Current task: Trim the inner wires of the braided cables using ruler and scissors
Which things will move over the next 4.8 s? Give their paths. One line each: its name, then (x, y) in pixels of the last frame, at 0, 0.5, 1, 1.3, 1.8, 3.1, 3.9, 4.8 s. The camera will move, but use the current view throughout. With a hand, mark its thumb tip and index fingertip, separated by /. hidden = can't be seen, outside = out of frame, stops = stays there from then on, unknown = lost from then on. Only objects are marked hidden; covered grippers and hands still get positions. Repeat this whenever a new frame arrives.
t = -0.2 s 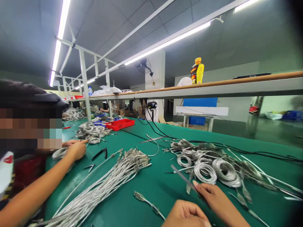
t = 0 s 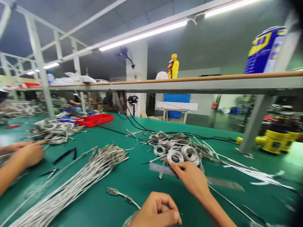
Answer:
steel ruler: (194, 176) (221, 184) (218, 184) (220, 184) (218, 187) (215, 187) (219, 187) (220, 187)
coiled silver braided cable: (133, 214) (151, 223) outside outside outside (154, 226) (151, 225) (147, 226)
left hand: (181, 208)/(177, 218) (176, 197)/(175, 209) (177, 200)/(176, 211) (178, 200)/(176, 212) (177, 203)/(176, 214) (174, 192)/(172, 204) (174, 192)/(171, 202) (180, 201)/(180, 212)
right hand: (172, 161)/(182, 180) (196, 170)/(205, 191) (196, 170)/(206, 190) (196, 170)/(206, 190) (197, 173)/(206, 194) (195, 173)/(206, 193) (197, 173)/(208, 193) (198, 172)/(208, 192)

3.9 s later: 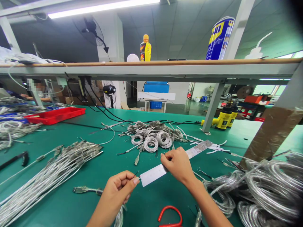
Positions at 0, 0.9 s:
coiled silver braided cable: (114, 213) (108, 216)
left hand: (139, 176)/(137, 185) (144, 182)/(145, 191)

